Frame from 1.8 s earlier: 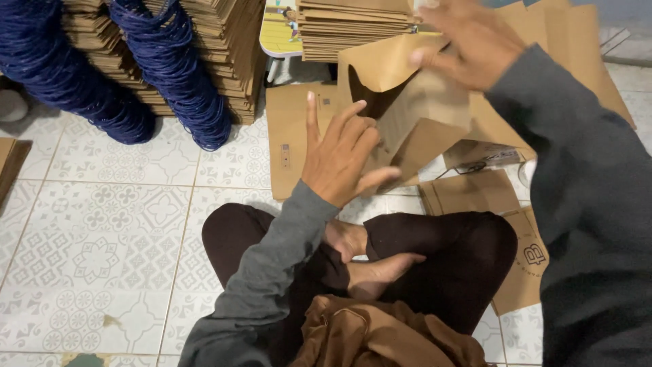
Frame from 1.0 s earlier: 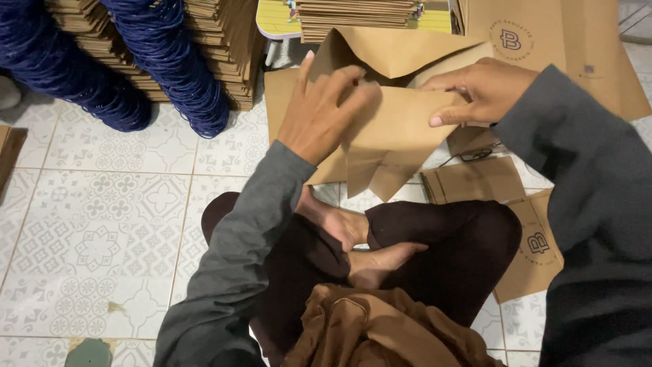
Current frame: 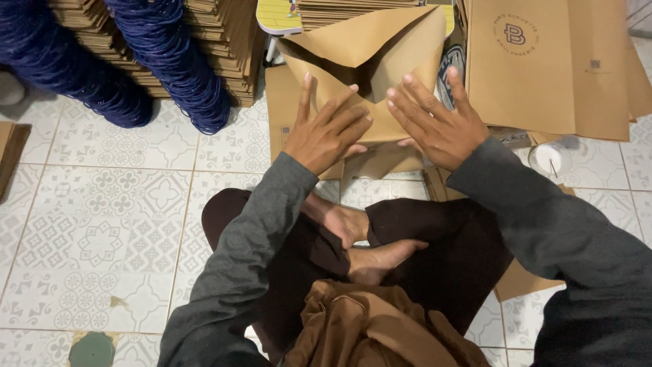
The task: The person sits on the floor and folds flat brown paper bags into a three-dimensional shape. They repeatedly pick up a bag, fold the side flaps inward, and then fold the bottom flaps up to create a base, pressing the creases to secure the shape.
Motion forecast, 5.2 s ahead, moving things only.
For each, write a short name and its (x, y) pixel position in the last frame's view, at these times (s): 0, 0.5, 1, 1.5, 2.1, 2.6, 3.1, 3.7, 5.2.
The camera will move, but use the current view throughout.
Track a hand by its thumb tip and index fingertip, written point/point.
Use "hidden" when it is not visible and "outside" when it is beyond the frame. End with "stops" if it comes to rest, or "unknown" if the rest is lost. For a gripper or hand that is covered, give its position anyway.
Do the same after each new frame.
brown paper bag with logo: (369, 87) (375, 88) (370, 78) (387, 88) (392, 79) (391, 72) (391, 70) (397, 91) (378, 116)
left hand: (365, 146)/(365, 121) (371, 145)/(370, 130) (362, 135)/(362, 129) (373, 125)/(375, 139) (385, 135)/(393, 137) (388, 129)/(378, 134) (391, 129)/(390, 133) (356, 102)/(337, 69) (348, 128)/(353, 119)
right hand: (396, 143)/(387, 100) (403, 141)/(386, 118) (390, 133)/(380, 121) (429, 122)/(408, 94) (435, 112)/(418, 95) (419, 111)/(416, 96) (418, 111)/(428, 101) (442, 127)/(433, 135) (402, 143)/(405, 127)

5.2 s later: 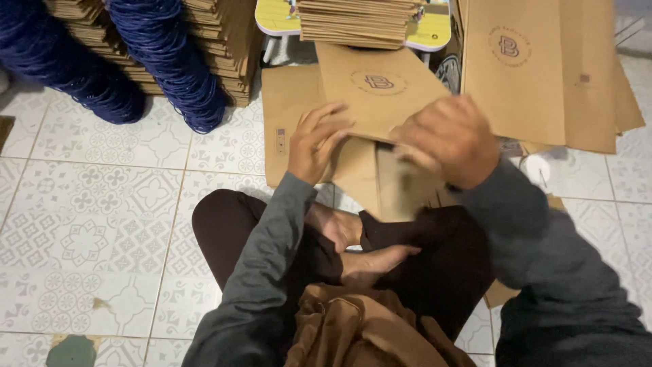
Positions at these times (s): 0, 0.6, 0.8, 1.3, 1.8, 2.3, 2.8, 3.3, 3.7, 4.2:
brown paper bag with logo: (379, 122) (355, 152) (352, 152) (349, 153) (348, 147) (348, 151) (348, 149) (345, 147) (345, 140) (341, 140)
left hand: (349, 132)/(354, 124) (320, 190)/(318, 160) (315, 188)/(317, 169) (317, 190)/(317, 180) (315, 179)/(313, 173) (317, 172)/(304, 179) (311, 157)/(308, 168) (337, 169)/(321, 150) (336, 171)/(317, 153) (333, 173)/(317, 156)
right hand: (402, 149)/(405, 133) (391, 183)/(393, 150) (391, 180)/(389, 158) (385, 185)/(379, 170) (392, 176)/(383, 167) (384, 168)/(389, 167) (387, 162)/(397, 152) (367, 166)/(377, 145) (363, 164)/(374, 143) (335, 169)/(340, 147)

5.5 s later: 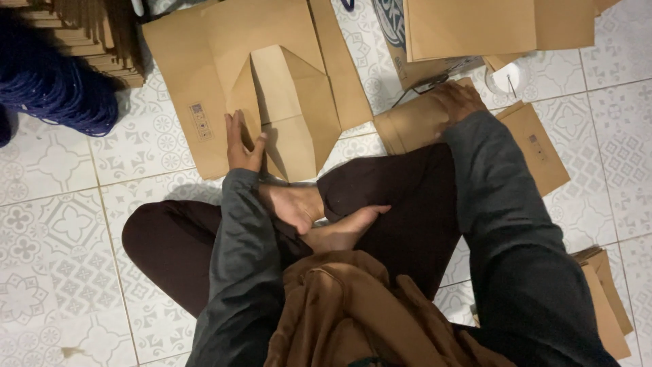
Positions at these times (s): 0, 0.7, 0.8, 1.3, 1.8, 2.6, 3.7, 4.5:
rectangular cardboard insert: (428, 118) (407, 117) (375, 119) (289, 110) (289, 115) (299, 119) (302, 106) (294, 125)
left hand: (263, 135)/(234, 110) (258, 138)/(233, 115) (256, 138)/(232, 115) (250, 133)/(230, 114) (261, 131)/(238, 111) (288, 138)/(276, 115) (294, 139)/(302, 113) (238, 106)/(232, 98)
right hand: (431, 137)/(433, 95) (423, 88)/(423, 91) (382, 89)/(385, 88) (277, 90)/(279, 92) (277, 89)/(278, 91) (328, 115)/(332, 99) (345, 103)/(339, 80) (315, 87)/(313, 76)

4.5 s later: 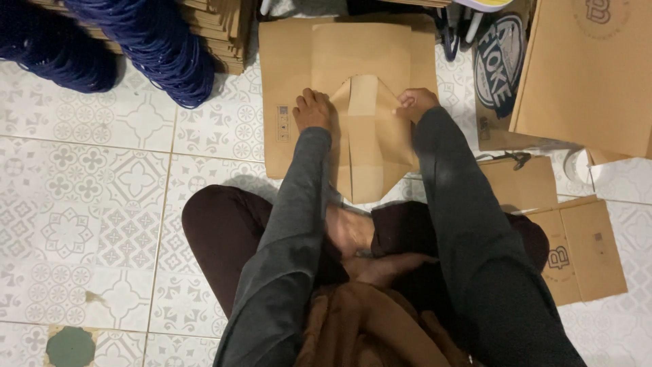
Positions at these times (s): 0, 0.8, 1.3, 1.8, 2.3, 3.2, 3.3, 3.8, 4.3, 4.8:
brown paper bag with logo: (362, 107) (364, 103) (362, 105) (362, 98) (364, 91) (366, 94) (367, 92) (365, 94) (367, 93) (360, 95)
left hand: (321, 108)/(318, 100) (324, 144)/(338, 120) (333, 141)/(345, 121) (345, 180)/(358, 136) (348, 149)/(347, 123) (348, 150)/(354, 129) (349, 150)/(355, 129) (343, 159)/(347, 138) (327, 175)/(329, 155) (334, 162)/(323, 145)
right hand: (396, 112)/(398, 102) (334, 123)/(333, 116) (383, 145)/(384, 124) (386, 183)/(377, 145) (384, 144)/(390, 137) (405, 180)/(406, 156) (403, 184)/(407, 157) (355, 158)/(364, 134) (338, 159)/(356, 130) (385, 151)/(402, 126)

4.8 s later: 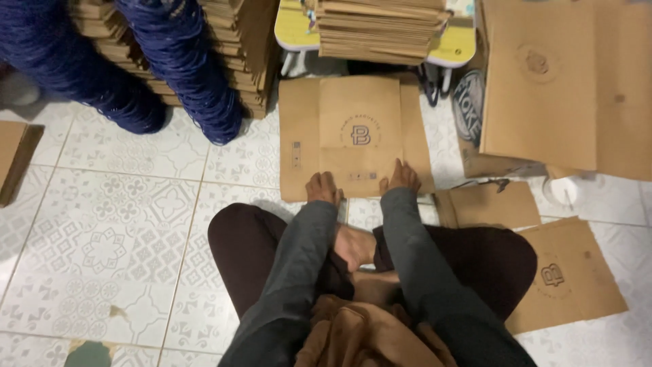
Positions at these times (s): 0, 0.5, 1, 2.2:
brown paper bag with logo: (361, 133) (373, 148) (447, 7) outside
left hand: (339, 191)/(329, 176) (339, 190)/(313, 169) (362, 99)/(349, 76) outside
right hand: (384, 180)/(399, 158) (377, 194)/(403, 177) (434, 105)/(482, 79) outside

